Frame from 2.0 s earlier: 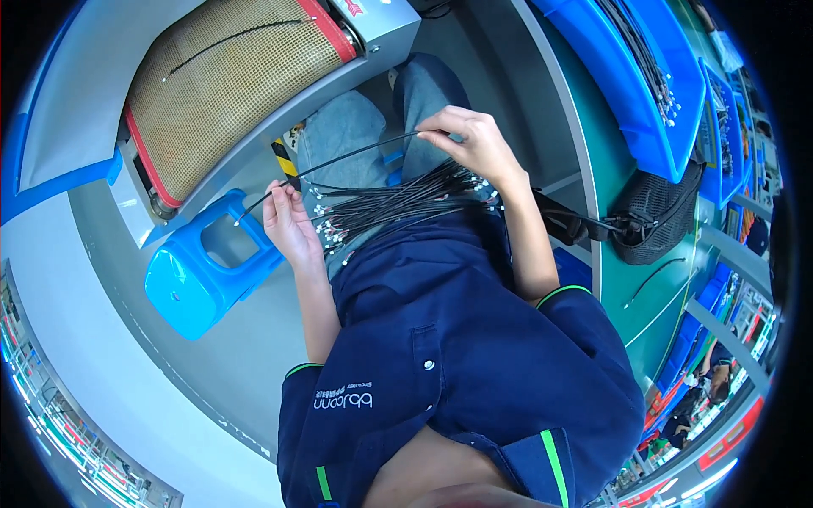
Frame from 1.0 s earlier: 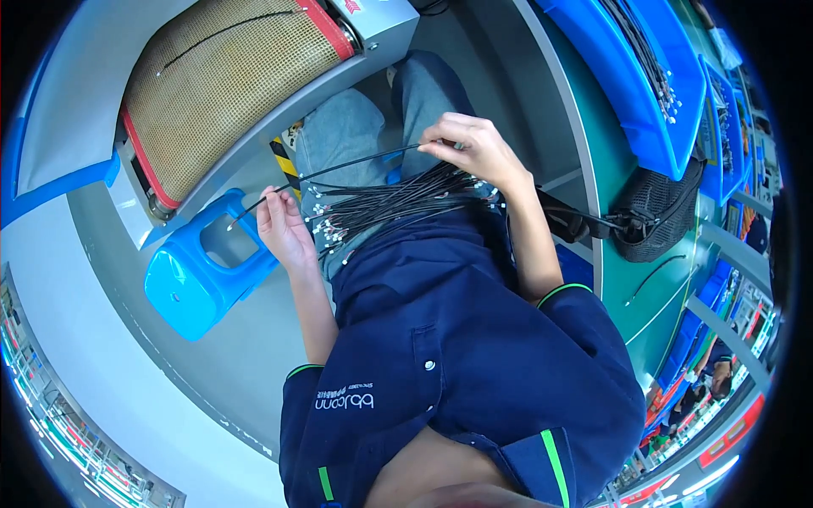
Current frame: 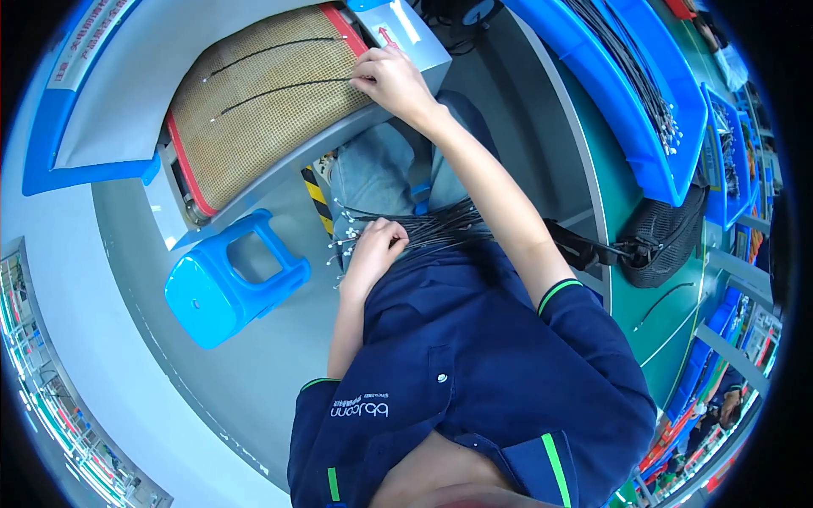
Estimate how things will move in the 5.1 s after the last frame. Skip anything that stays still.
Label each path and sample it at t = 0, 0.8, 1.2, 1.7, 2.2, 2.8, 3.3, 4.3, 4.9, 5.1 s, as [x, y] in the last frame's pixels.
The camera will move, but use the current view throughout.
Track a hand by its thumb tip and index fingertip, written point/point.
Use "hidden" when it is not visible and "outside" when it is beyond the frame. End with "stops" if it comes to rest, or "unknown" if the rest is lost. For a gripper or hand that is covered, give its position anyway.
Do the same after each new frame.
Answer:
black cable with metal terminals: [282, 88] [361, 63] stops
black cable with metal terminals: hidden hidden [434, 186] [440, 183] [425, 181] [461, 166] [459, 172] [467, 180] [460, 178] [460, 177]
left hand: [406, 240]/[402, 232] [411, 210]/[405, 206] [390, 214]/[389, 209] [390, 198]/[388, 193] [362, 209]/[360, 205] [407, 203]/[407, 198] [410, 204]/[410, 199] [409, 197]/[407, 192] [409, 198]/[408, 193] [400, 199]/[398, 193]
right hand: [356, 82]/[359, 75] [441, 192]/[439, 188] [473, 176]/[468, 170] [453, 187]/[446, 176] [481, 165]/[477, 158] [431, 195]/[423, 188] [427, 202]/[421, 194] [429, 194]/[426, 187] [428, 194]/[425, 187] [440, 185]/[438, 178]

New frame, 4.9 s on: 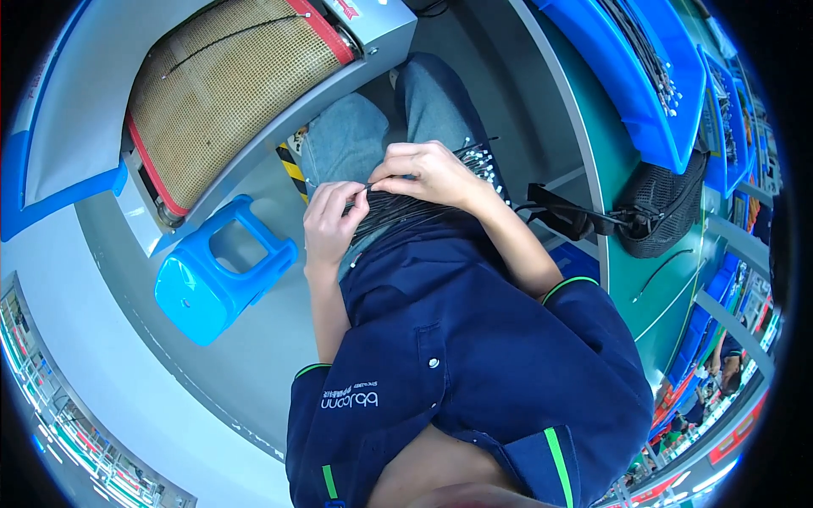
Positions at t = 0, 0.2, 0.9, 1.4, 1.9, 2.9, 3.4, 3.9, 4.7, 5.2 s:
black cable with metal terminals: [422, 161] [424, 159] [383, 155] [350, 158] [341, 159] [339, 162] [339, 164] [342, 166] [338, 165] [231, 108]
left hand: [361, 191]/[357, 187] [350, 193]/[345, 188] [348, 180]/[340, 162] [306, 176]/[306, 164] [297, 179]/[297, 167] [297, 183]/[297, 171] [301, 185]/[302, 174] [304, 186]/[306, 175] [296, 182]/[296, 171] [187, 133]/[192, 122]
right hand: [381, 186]/[378, 177] [397, 173]/[394, 163] [381, 160]/[383, 153] [410, 147]/[408, 139] [417, 139]/[413, 131] [412, 143]/[407, 133] [411, 143]/[409, 133] [412, 145]/[411, 134] [418, 147]/[419, 139] [404, 179]/[401, 160]

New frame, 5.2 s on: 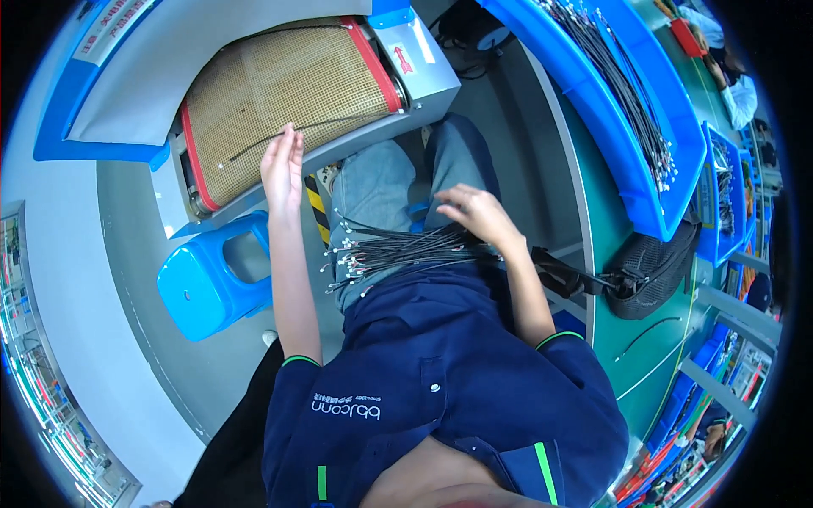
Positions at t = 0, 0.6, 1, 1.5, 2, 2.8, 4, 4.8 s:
black cable with metal terminals: [305, 126] [317, 78] stops
black cable with metal terminals: hidden hidden hidden [439, 204] [452, 205] [456, 211] [454, 185] [418, 183]
left hand: [286, 132]/[290, 125] [289, 140]/[293, 128] [376, 221]/[378, 213] [386, 230]/[384, 221] [398, 218]/[400, 213] [414, 216]/[414, 209] [394, 198]/[392, 190] [381, 189]/[383, 181]
right hand: [441, 208]/[440, 195] [430, 234]/[430, 226] [436, 225]/[434, 221] [449, 203]/[446, 198] [439, 209]/[433, 201] [430, 216]/[430, 208] [473, 187]/[468, 176] [477, 184]/[480, 178]

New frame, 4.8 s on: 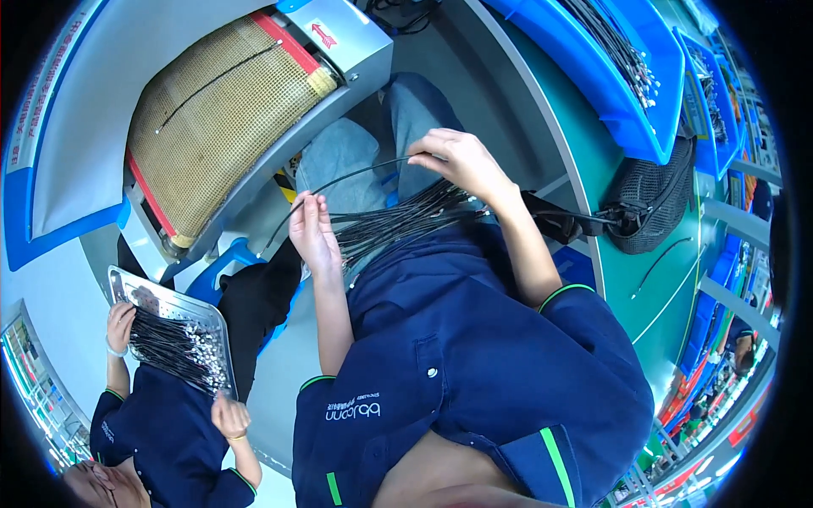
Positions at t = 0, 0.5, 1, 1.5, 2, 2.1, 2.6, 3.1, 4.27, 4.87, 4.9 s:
black cable with metal terminals: [349, 175] [343, 175] [342, 181] [327, 186] [263, 164] [222, 150] [175, 106] [207, 101] stops
left hand: [304, 199]/[305, 189] [298, 199]/[297, 189] [302, 202]/[302, 193] [294, 205]/[294, 194] [318, 221]/[311, 203] [351, 243]/[345, 225] [365, 267]/[362, 258] [352, 224]/[346, 221] [345, 214]/[347, 208] [347, 213]/[341, 206] [346, 212]/[339, 204]
right hand: [411, 163]/[414, 153] [409, 158]/[408, 150] [411, 164]/[414, 159] [412, 169]/[410, 141] [344, 146]/[346, 135] [312, 125]/[314, 114] [248, 85]/[249, 74] [389, 211]/[383, 200] [363, 207]/[356, 199] [355, 211]/[350, 203] [355, 211]/[350, 202]

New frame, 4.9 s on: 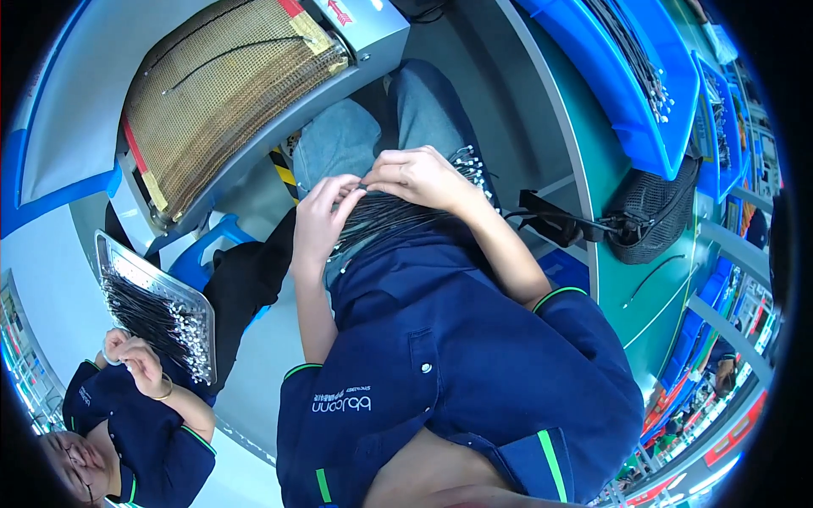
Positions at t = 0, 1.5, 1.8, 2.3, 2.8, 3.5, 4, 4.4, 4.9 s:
black cable with metal terminals: [420, 170] [396, 158] [376, 157] [350, 167] [334, 155] [338, 153] [334, 155] [314, 153] [193, 103]
left hand: [363, 191]/[355, 182] [332, 187]/[328, 182] [320, 187]/[312, 180] [337, 179]/[331, 158] [292, 181]/[292, 169] [288, 182]/[289, 171] unknown
right hand: [374, 191]/[369, 181] [378, 174]/[371, 162] [385, 162]/[376, 152] [351, 170]/[348, 160] [406, 142]/[408, 134] [414, 140]/[416, 135] [413, 151]/[414, 136] [389, 142]/[391, 133] [281, 73]/[286, 67]

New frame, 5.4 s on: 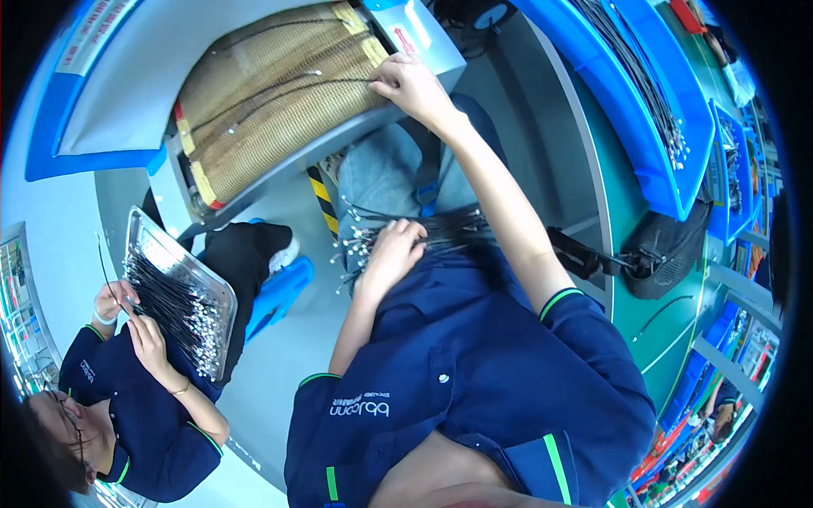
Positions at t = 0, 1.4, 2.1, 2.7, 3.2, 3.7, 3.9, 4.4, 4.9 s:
black cable with metal terminals: [302, 86] [367, 63] stops
black cable with metal terminals: hidden [503, 193] [485, 194] [479, 189] [480, 175] [457, 176] [431, 171] [422, 177] [418, 182]
left hand: [423, 245]/[421, 234] [451, 219]/[450, 215] [437, 206]/[436, 198] [426, 202]/[426, 195] [415, 194]/[410, 181] [406, 186]/[406, 176] [377, 186]/[377, 176] [367, 190]/[367, 181] [363, 192]/[363, 183]
right hand: [376, 84]/[379, 77] [479, 210]/[472, 202] [454, 203]/[450, 195] [453, 195]/[452, 186] [477, 180]/[475, 170] [470, 180]/[472, 173] [487, 172]/[487, 166] [483, 172]/[483, 167] [483, 183]/[485, 179]

